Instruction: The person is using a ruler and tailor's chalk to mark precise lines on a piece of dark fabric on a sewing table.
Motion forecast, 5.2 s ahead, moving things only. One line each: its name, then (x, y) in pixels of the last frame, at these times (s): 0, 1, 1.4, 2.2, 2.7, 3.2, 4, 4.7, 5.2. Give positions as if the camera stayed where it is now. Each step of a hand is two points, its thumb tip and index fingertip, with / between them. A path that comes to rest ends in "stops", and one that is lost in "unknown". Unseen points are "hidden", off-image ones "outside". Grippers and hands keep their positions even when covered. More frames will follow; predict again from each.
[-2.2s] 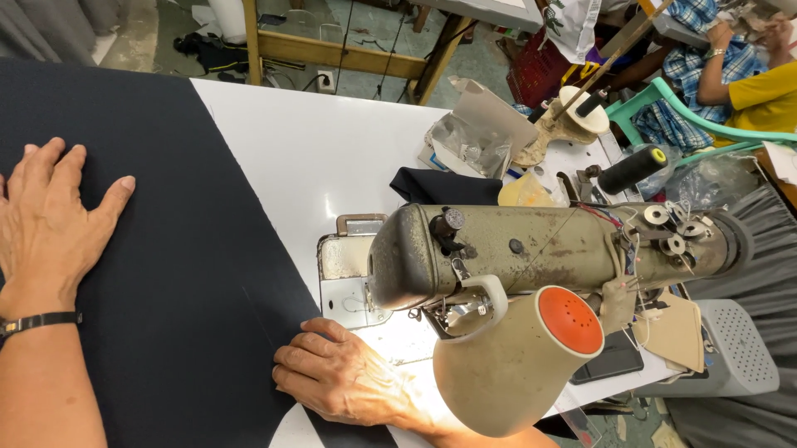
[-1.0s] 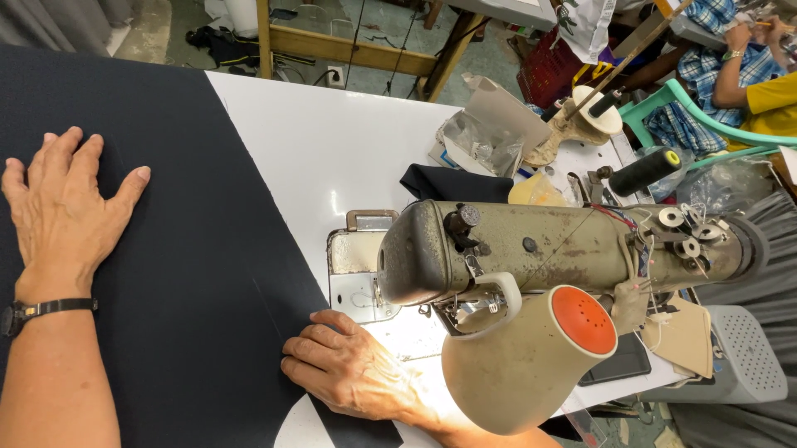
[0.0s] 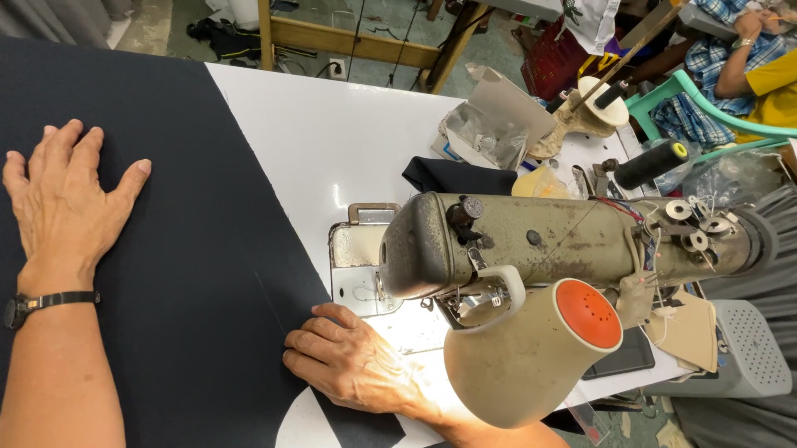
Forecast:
dark fabric piece: (169, 243) (169, 243) (169, 243) (169, 243) (169, 243) (169, 243) (169, 243) (153, 342) (121, 304)
left hand: (143, 166)/(98, 137) (143, 165)/(98, 134) (143, 165)/(99, 135) (142, 165)/(98, 135) (142, 164)/(98, 135) (145, 165)/(100, 135) (144, 168)/(98, 136) (163, 220)/(111, 190) (214, 176)/(171, 129)
right hand: (296, 350)/(289, 355) (289, 355)/(283, 353) (290, 352)/(283, 354) (289, 359)/(283, 357) (289, 358)/(282, 356) (285, 359)/(278, 355) (280, 371)/(283, 357) (273, 430)/(300, 409) outside/(232, 403)

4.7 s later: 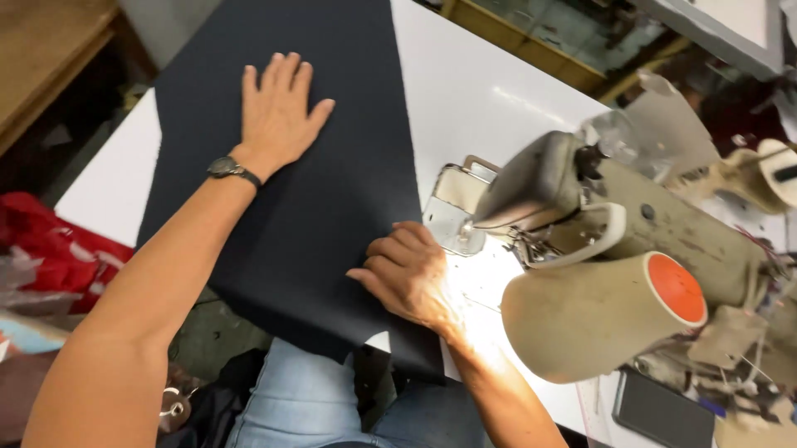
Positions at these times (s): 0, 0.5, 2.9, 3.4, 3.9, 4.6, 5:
dark fabric piece: (293, 174) (286, 139) (297, 141) stops
clear plastic ruler: hidden hidden (590, 378) (584, 382) (596, 379) (620, 389) outside
left hand: (328, 101)/(306, 64) (379, 81)/(365, 36) unknown
right hand: (348, 269)/(371, 269) (322, 318)/(328, 237) (590, 391)/(595, 380) (577, 377)/(584, 368) (589, 373)/(600, 355) (617, 397)/(617, 383) outside

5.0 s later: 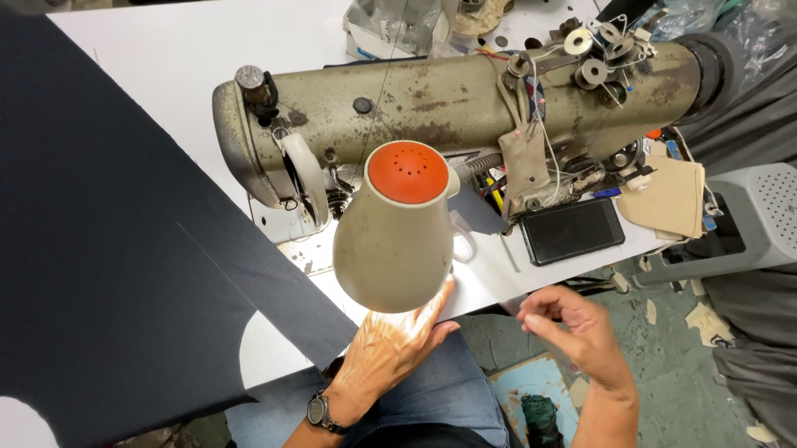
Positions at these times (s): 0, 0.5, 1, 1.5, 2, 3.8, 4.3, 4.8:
clear plastic ruler: (548, 339) (323, 438) (216, 412) (239, 386) (213, 401) outside outside (328, 430)
left hand: (457, 325)/(449, 279) (354, 429)/(386, 412) (202, 429)/(275, 387) (230, 384)/(263, 354) (220, 375)/(247, 349) outside outside/(332, 427) (323, 447)/(347, 408)
right hand: (527, 319)/(521, 312) (442, 370)/(435, 367) (451, 220)/(440, 196) (444, 217)/(458, 210) (435, 224)/(451, 179) unknown

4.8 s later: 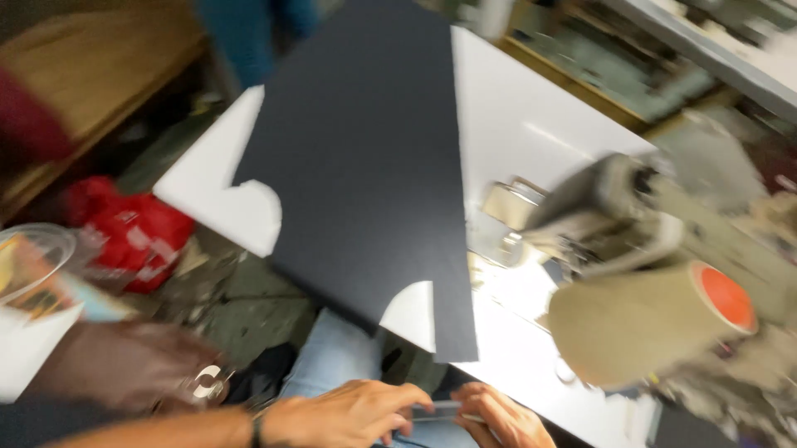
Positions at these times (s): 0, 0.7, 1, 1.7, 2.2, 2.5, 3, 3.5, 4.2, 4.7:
clear plastic ruler: (405, 414) (256, 199) (257, 189) (253, 192) (251, 194) (247, 203) (253, 231) (322, 285) (336, 295) (331, 296)
wooden-handled marking tool: (473, 421) (514, 329) (512, 318) (515, 315) (511, 320) (510, 322) (504, 323) (525, 326) stops
left hand: (398, 423)/(425, 413) (315, 177)/(320, 182) (306, 158)/(316, 165) (310, 165)/(317, 162) (312, 167)/(315, 161) (308, 174)/(312, 173) (309, 201)/(312, 192) (388, 274)/(411, 258) (398, 291)/(426, 278) (392, 291)/(421, 280)
right hand: (462, 412)/(462, 410) (503, 326)/(496, 326) (513, 321)/(517, 320) (516, 317)/(510, 315) (508, 333)/(510, 319) (510, 330)/(515, 317) (513, 345)/(510, 327) (519, 323)/(518, 321) (519, 327)/(521, 325) (518, 330)/(518, 324)

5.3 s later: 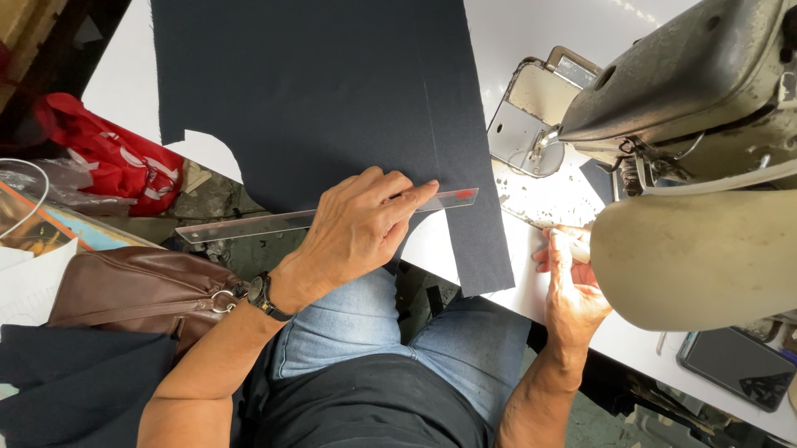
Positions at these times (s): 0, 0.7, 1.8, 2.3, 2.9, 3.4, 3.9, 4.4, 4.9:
clear plastic ruler: (327, 217) (325, 214) (328, 215) (343, 205) (342, 207) (417, 197) (432, 192) (433, 200) (439, 193)
wooden-handled marking tool: (568, 240) (565, 233) (531, 227) (530, 227) (523, 228) (508, 237) stops
left hand: (403, 203)/(435, 188) (401, 200)/(439, 187) (398, 194)/(438, 176) (402, 191)/(437, 173) (402, 189)/(438, 174) (395, 184)/(437, 171) (391, 183)/(435, 174) (389, 187)/(427, 184) (394, 183)/(436, 172)
right hand: (554, 235)/(554, 230) (553, 235)/(547, 236) (567, 259)/(542, 234) (569, 259)/(529, 233) (539, 293)/(509, 267) (513, 332)/(487, 309) (511, 307)/(488, 286) (519, 299)/(496, 277) (524, 295)/(500, 274)

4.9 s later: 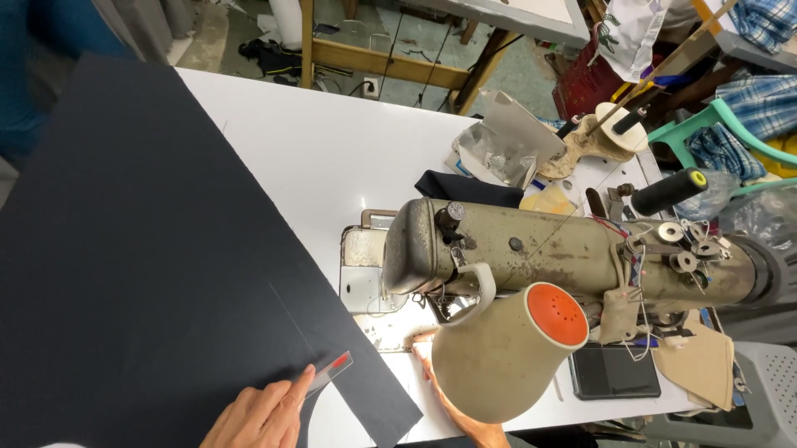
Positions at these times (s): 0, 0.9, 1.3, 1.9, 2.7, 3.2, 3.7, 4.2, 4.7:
clear plastic ruler: (318, 380) outside outside outside outside outside outside outside outside
left hand: (273, 392)/(306, 365) (282, 394)/(304, 365) (281, 396)/(304, 368) (284, 394)/(305, 364) (281, 399)/(305, 369) (285, 403)/(306, 374) (281, 407)/(306, 380) (275, 411)/(301, 388) (288, 404)/(305, 384)
right hand: (459, 393)/(429, 387) (446, 350)/(413, 342) (465, 341)/(414, 342) (450, 344)/(411, 340) (446, 352)/(412, 344) (452, 354)/(415, 349) (424, 356)/(423, 368) (422, 361)/(420, 351) (421, 360)/(421, 347)

